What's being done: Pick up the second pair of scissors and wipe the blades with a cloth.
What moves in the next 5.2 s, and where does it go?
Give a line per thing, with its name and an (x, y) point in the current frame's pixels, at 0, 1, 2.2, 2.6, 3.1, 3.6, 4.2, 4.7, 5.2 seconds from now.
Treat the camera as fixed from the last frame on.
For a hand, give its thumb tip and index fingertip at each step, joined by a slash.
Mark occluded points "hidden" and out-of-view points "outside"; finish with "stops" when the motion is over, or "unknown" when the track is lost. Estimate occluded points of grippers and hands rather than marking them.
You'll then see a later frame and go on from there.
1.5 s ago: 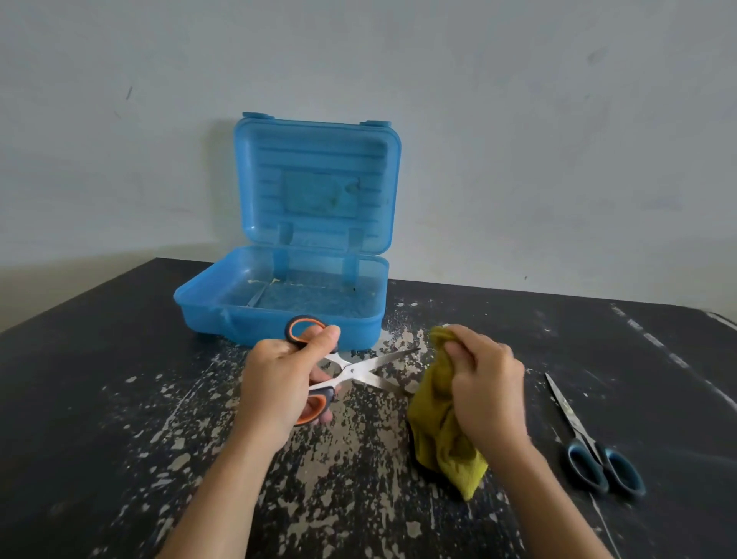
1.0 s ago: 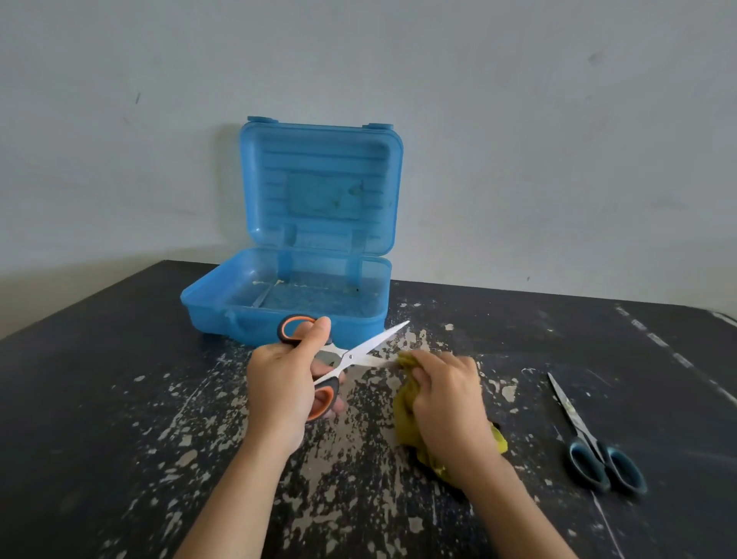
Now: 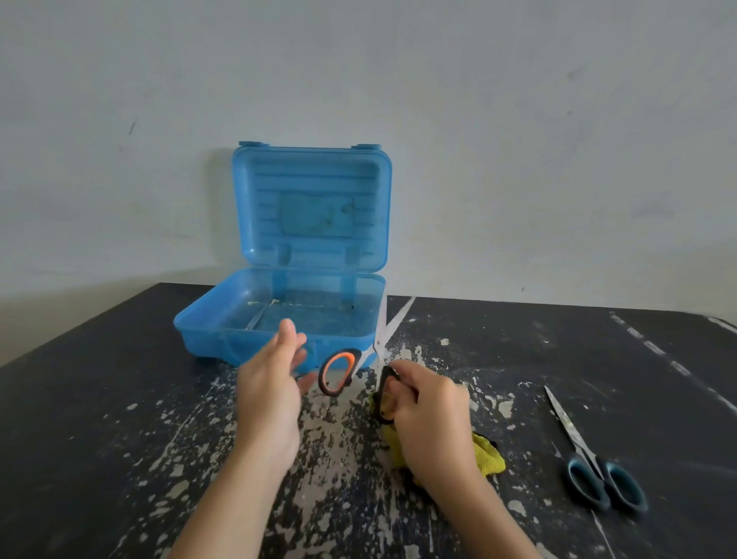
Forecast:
orange and black handled scissors: (373, 356) (336, 395) (345, 430) (336, 437) (351, 444) (340, 440) (345, 439) (353, 422) (349, 422)
yellow cloth with black trim: (447, 447) (447, 447) (412, 436) (411, 438) (425, 446) (399, 436) (396, 442) (392, 457) (431, 414)
left hand: (291, 317)/(309, 323) (362, 390)/(364, 397) (354, 446)/(348, 451) (360, 439)/(344, 454) (369, 450)/(344, 467) (362, 452)/(350, 455) (363, 437)/(350, 445) (374, 428)/(365, 443) (370, 423)/(351, 408)
right hand: (396, 373)/(388, 353) (380, 371)/(387, 345) (351, 387)/(353, 396) (393, 357)/(388, 353) (438, 381)/(415, 352) (385, 385)/(363, 371) (366, 389)/(348, 376) (371, 397)/(342, 396) (452, 349)/(433, 342)

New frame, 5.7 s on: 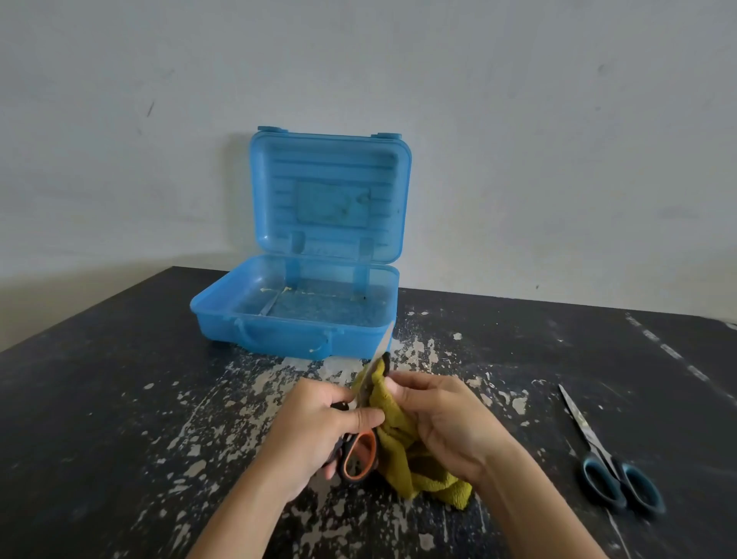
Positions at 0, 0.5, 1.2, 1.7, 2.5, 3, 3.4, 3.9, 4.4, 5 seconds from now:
orange and black handled scissors: (362, 408) (378, 410) (361, 394) (376, 410) (356, 401) (349, 429) (361, 408) (386, 425) (334, 400) (353, 390)
yellow cloth with black trim: (405, 444) (401, 440) (423, 413) (402, 419) (431, 399) (423, 407) (430, 406) (430, 391) (413, 416) (398, 410)
left hand: (381, 411)/(378, 416) (406, 431)/(390, 423) (391, 401)/(370, 406) (396, 419)/(390, 414) (379, 404)/(368, 404) (367, 432)/(346, 429) (384, 417)/(370, 422) (404, 444)/(393, 440) (294, 335)/(349, 369) (336, 339)/(348, 393)
right hand: (383, 391)/(366, 381) (372, 392)/(371, 396) (429, 347)/(412, 367) (363, 384)/(364, 390) (363, 373)/(350, 367) (355, 390)/(339, 391) (452, 344)/(446, 385) (467, 329)/(437, 322) (329, 411)/(327, 433) (396, 379)/(416, 425)

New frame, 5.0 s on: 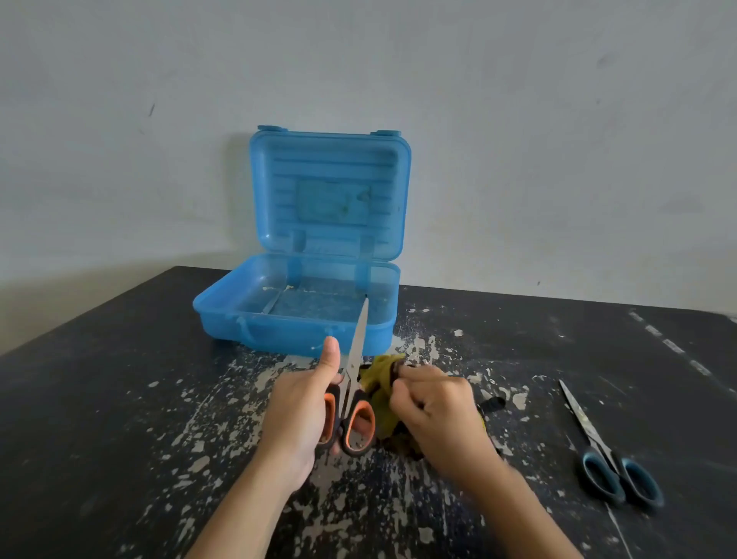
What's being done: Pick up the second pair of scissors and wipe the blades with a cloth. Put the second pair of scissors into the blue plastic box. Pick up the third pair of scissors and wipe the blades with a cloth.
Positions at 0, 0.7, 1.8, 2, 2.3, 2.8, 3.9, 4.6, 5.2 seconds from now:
orange and black handled scissors: (350, 386) (319, 343) (309, 313) (309, 307) stops
yellow cloth with black trim: (397, 406) (419, 410) (419, 410) (419, 410) (419, 410) (419, 410) (419, 410) (419, 410) (430, 391)
teal and black handled scissors: (605, 452) (605, 452) (605, 452) (605, 452) (605, 452) (604, 454) (392, 367) (369, 362) (356, 374)
left hand: (335, 336)/(348, 390) (354, 339)/(346, 361) (326, 311)/(298, 297) (333, 310)/(303, 296) (367, 303)/(342, 304) (415, 358)/(411, 402) (367, 385)/(389, 386) (386, 359)/(356, 381) (382, 380)/(338, 402)
right hand: (396, 376)/(415, 420) (343, 370)/(348, 399) (419, 341)/(421, 326) (448, 343)/(449, 337) (547, 401)/(562, 391) (573, 457)/(605, 446) (442, 380)/(447, 398) (426, 341)/(426, 358) (428, 336)/(425, 338)

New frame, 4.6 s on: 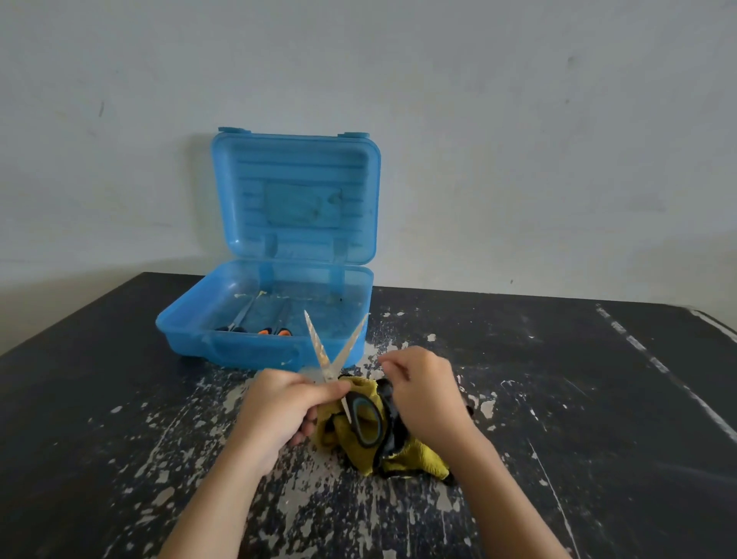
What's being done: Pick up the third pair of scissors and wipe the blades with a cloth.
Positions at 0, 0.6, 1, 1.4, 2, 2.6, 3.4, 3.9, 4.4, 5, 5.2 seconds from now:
yellow cloth with black trim: (380, 431) (394, 413) (379, 411) (391, 414) (397, 418) (394, 429) (410, 423) (396, 416) (410, 409) (402, 415) (418, 416)
teal and black handled scissors: (335, 384) (324, 396) (339, 412) (348, 415) (349, 421) (346, 438) (356, 445) (357, 447) (343, 431) (358, 444) (349, 423)
left hand: (352, 380)/(321, 406) (349, 401)/(305, 425) (363, 425)/(311, 433) (364, 433)/(305, 435) (376, 436)/(324, 438) (348, 446)/(315, 445) (378, 470)/(331, 447) (378, 465)/(338, 435) (366, 448)/(319, 432) (378, 474)/(345, 433) (367, 446)/(330, 425)
right hand: (393, 358)/(394, 374) (395, 354)/(391, 357) (350, 371)/(347, 364) (361, 370)/(355, 360) (372, 378)/(371, 361) (327, 413)/(319, 397) (409, 365)/(405, 352) (396, 383)/(381, 364) (411, 355)/(411, 335) (405, 379)/(386, 351) (446, 350)/(441, 329)

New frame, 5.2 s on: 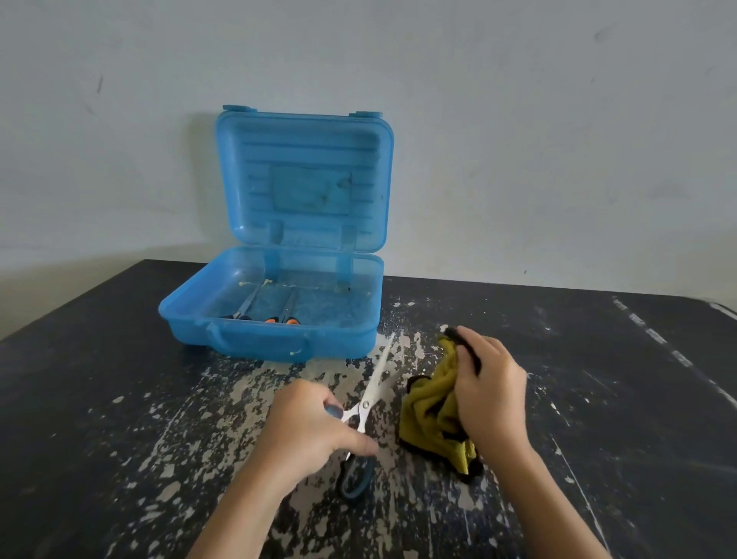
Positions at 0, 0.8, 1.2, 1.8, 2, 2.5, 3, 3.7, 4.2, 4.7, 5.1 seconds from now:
yellow cloth with black trim: (438, 409) (402, 420) (402, 427) (402, 434) (406, 415) (415, 426) (429, 429) (439, 415) (414, 419) (433, 421) (424, 421)
teal and black handled scissors: (362, 416) (350, 407) (351, 405) (352, 399) (362, 397) (355, 385) (350, 387) (378, 410) (377, 438) (379, 443) (377, 447)
left hand: (385, 441)/(344, 418) (301, 332)/(335, 390) (302, 329)/(337, 388) (307, 329)/(336, 386) (324, 334)/(343, 388) (350, 357)/(348, 381) (377, 403)/(336, 399) (405, 439)/(338, 426) (392, 458)/(349, 458) (405, 470)/(350, 451) (399, 474)/(360, 451)
right hand: (466, 341)/(460, 318) (394, 405)/(370, 381) (397, 414)/(369, 396) (389, 423)/(361, 411) (404, 399)/(377, 375) (381, 422)/(386, 415) (410, 386)/(401, 389) (450, 356)/(443, 343) (388, 375)/(376, 356) (449, 359)/(441, 337) (431, 367)/(423, 348)

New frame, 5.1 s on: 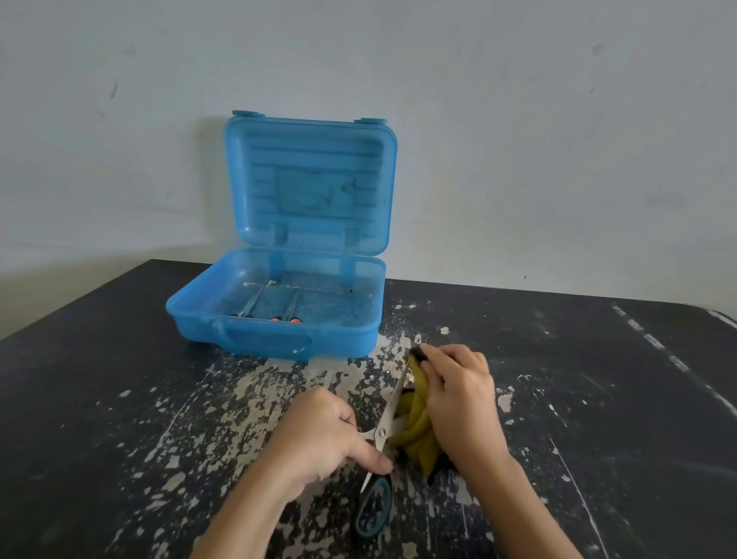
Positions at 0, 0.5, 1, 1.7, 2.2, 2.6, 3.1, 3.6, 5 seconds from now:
yellow cloth with black trim: (424, 415) (439, 419) (447, 420) (447, 420) (447, 420) (444, 420) (420, 411) (430, 409) (418, 416)
teal and black handled scissors: (378, 441) (359, 404) (333, 363) (350, 349) (348, 368) (354, 385) (355, 405) (364, 417) (362, 424)
left hand: (399, 468)/(360, 446) (380, 423)/(340, 424) (331, 349)/(350, 384) (348, 340)/(366, 368) (352, 358)/(353, 394) (371, 377)/(344, 415) (379, 407)/(322, 434) (394, 418)/(337, 434) (389, 425)/(333, 436)
right hand: (431, 365)/(423, 347) (458, 369)/(450, 358) (327, 398)/(339, 392) (403, 351)/(388, 375) (444, 345)/(436, 382) (458, 373)/(458, 354) (377, 388)/(364, 373) (429, 358)/(422, 338) (398, 411)/(372, 379)

